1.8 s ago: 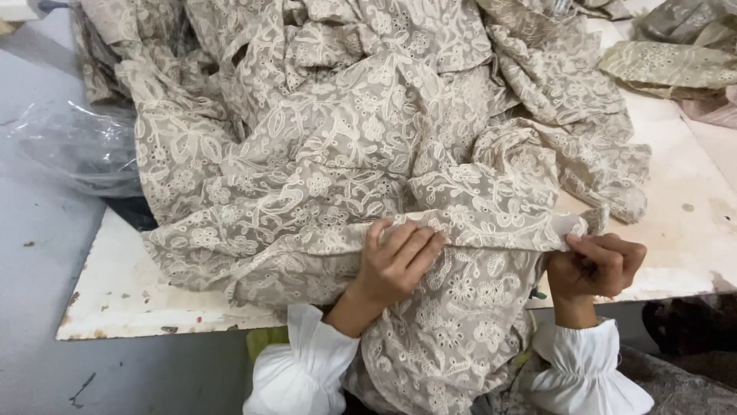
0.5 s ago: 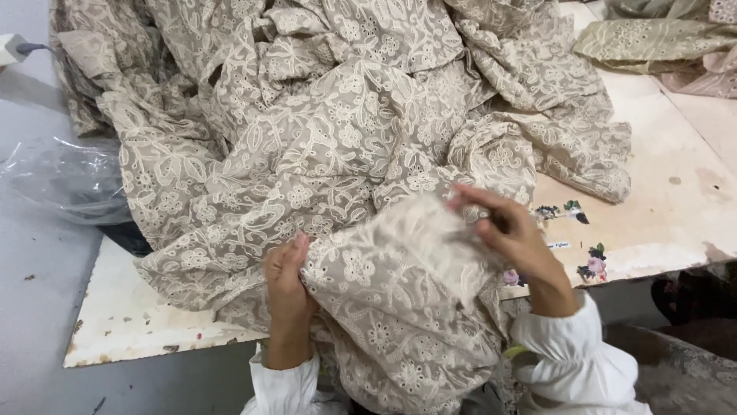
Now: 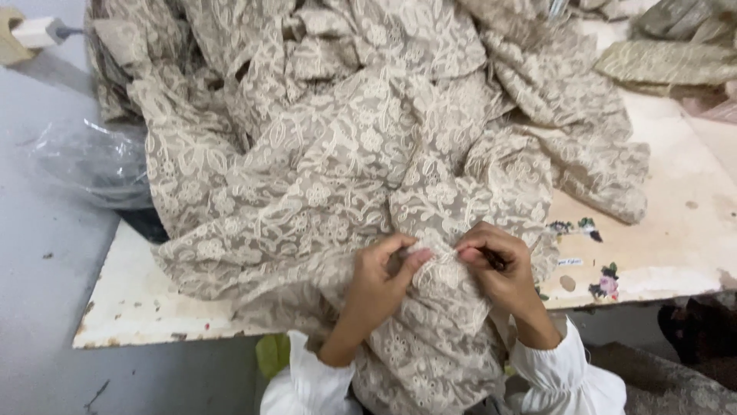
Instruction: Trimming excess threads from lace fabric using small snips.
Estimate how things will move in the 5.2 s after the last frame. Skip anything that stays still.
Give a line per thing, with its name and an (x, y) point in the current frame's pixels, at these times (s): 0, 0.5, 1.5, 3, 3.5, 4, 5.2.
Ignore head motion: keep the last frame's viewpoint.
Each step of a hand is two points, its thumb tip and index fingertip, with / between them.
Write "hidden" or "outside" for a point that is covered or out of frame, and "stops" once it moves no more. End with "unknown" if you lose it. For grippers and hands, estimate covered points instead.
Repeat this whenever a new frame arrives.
small dark thread snips: (494, 258) (504, 222) (466, 258) (532, 327) (476, 265) (540, 277) hidden
beige embroidered lace garment: (420, 282) (423, 286) (419, 281) (426, 271) (420, 288) (395, 284) (427, 275)
left hand: (429, 260)/(425, 263) (420, 266)/(420, 276) (424, 269)/(427, 273) (418, 264)/(420, 298) (433, 264)/(434, 260) (267, 180)/(267, 180) (345, 211)/(287, 185)
right hand: (455, 251)/(451, 251) (477, 213)/(474, 217) (446, 258)/(446, 254) (511, 324)/(498, 336) (432, 271)/(443, 261) (513, 282)/(503, 271) (573, 206)/(563, 209)

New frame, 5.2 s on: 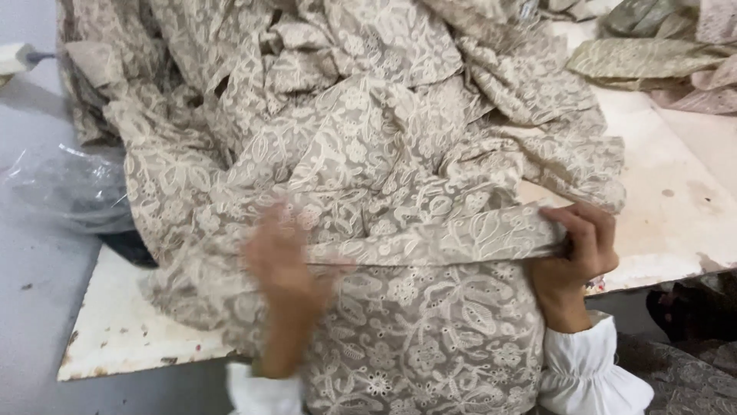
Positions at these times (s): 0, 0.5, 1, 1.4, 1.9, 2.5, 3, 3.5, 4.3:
small dark thread snips: hidden (586, 233) (542, 231) (575, 241) (495, 259) (530, 269) (630, 273) (587, 246) (548, 221)
beige embroidered lace garment: (420, 282) (433, 282) (394, 284) (376, 286) (382, 284) (379, 287) (394, 292) (370, 103) (369, 250)
left hand: (335, 223)/(274, 199) (388, 250)/(389, 242) (252, 225)/(248, 234) (223, 246)/(201, 262) (293, 260)/(309, 246) (259, 239)/(267, 242) (272, 263)/(265, 256) (215, 167)/(190, 143) (305, 281)/(288, 248)
right hand: (560, 206)/(550, 209) (584, 215)/(564, 203) (529, 239)/(519, 212) (552, 245)/(540, 237) (459, 289)/(458, 278) (483, 280)/(493, 282) (585, 284)/(580, 266) (683, 75)/(692, 66) (525, 210)/(513, 195)

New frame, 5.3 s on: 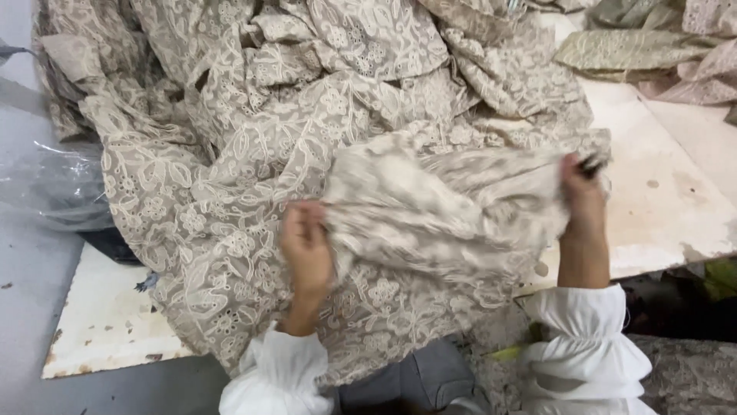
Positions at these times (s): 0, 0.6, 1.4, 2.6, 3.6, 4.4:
small dark thread snips: (590, 166) (524, 218) (467, 248) (687, 220) hidden hidden
beige embroidered lace garment: (403, 236) (389, 239) (390, 249) (403, 265) (407, 261) (404, 304)
left hand: (314, 209)/(322, 208) (294, 233)/(298, 231) (377, 266)/(392, 254) (292, 280)/(272, 278) (270, 302)/(277, 319) outside/(340, 375)
right hand: (568, 152)/(564, 166) (477, 232)/(482, 174) (434, 264)/(410, 229) (676, 187)/(657, 201) (614, 202)/(632, 175) (681, 242)/(676, 241)

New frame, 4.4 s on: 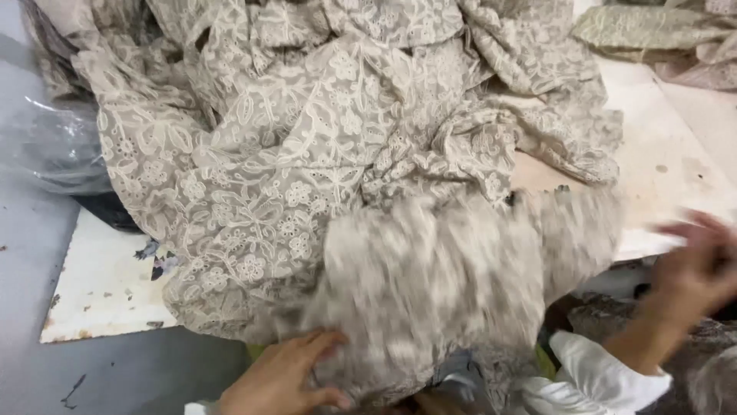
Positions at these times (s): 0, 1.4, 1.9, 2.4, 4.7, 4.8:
small dark thread snips: hidden (489, 373) hidden hidden hidden (547, 191)
beige embroidered lace garment: (415, 277) (424, 271) (522, 294) (623, 322) stops
beige embroidered lace garment: hidden hidden (298, 136) (306, 177) (328, 145) (340, 146)
left hand: (354, 400)/(350, 344) (357, 243)/(339, 217) (401, 365)/(415, 330) (339, 246)/(341, 226) (396, 221)/(405, 180) (390, 175)/(378, 125)
right hand: (701, 221)/(695, 220) (470, 394)/(458, 378) (688, 324)/(674, 319) (585, 308)/(593, 282) (537, 229)/(552, 223) (516, 184)/(506, 187)

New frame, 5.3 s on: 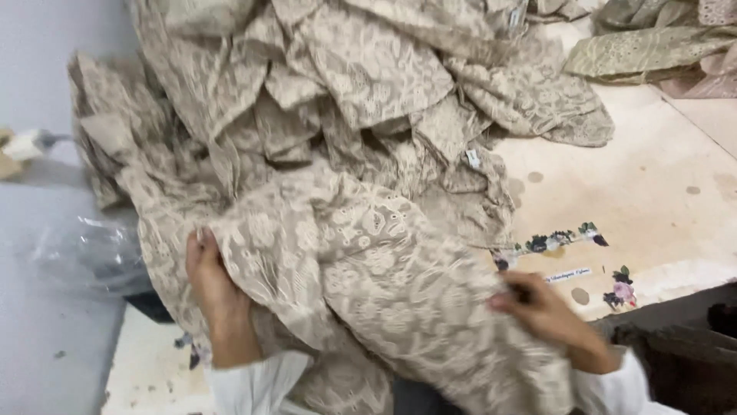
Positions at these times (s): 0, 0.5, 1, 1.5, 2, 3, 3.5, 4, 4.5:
small dark thread snips: (521, 293) (506, 289) (492, 286) (474, 180) (451, 333) (534, 332) (527, 361) (514, 362) (521, 365)
beige embroidered lace garment: (368, 265) (353, 150) (355, 207) (365, 224) (357, 240) (376, 247) (385, 242) (386, 236) (380, 239)
left hand: (208, 231)/(196, 228) (156, 130)/(133, 137) (288, 274)/(284, 263) (410, 366)/(383, 326) (360, 294)/(346, 280) (398, 338)/(401, 341) (423, 318)/(475, 326) (407, 350)/(435, 331) (442, 376)/(444, 350)

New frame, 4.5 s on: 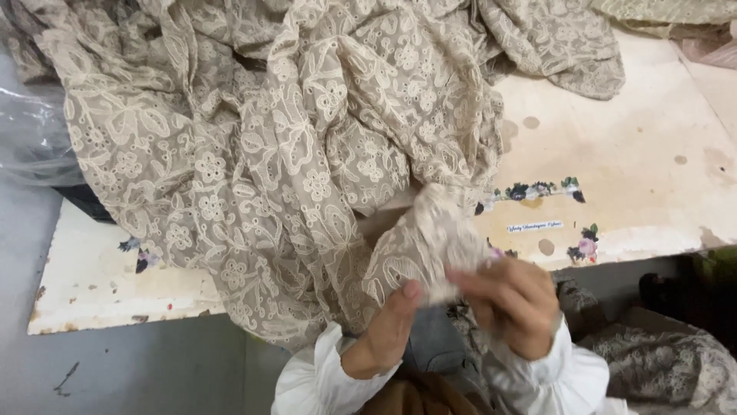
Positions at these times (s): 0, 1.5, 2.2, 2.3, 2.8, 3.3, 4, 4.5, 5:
small dark thread snips: (497, 316) (469, 321) (486, 323) (528, 351) (499, 262) (487, 277) (463, 274) (457, 270) (470, 286)
left hand: (403, 316)/(410, 293) (416, 333)/(424, 330) (406, 323)/(405, 315) (399, 317)/(406, 307) (440, 278)/(427, 238) (422, 264)/(438, 252) (396, 262)/(396, 299) (403, 265)/(401, 300) (421, 268)/(430, 274)
right hand: (462, 293)/(457, 289) (439, 293)/(439, 283) (453, 317)/(450, 308) (469, 334)/(474, 316) (458, 268)/(456, 258) (444, 274)/(452, 253) (453, 282)/(460, 262) (445, 280)/(453, 261) (429, 271)/(435, 261)

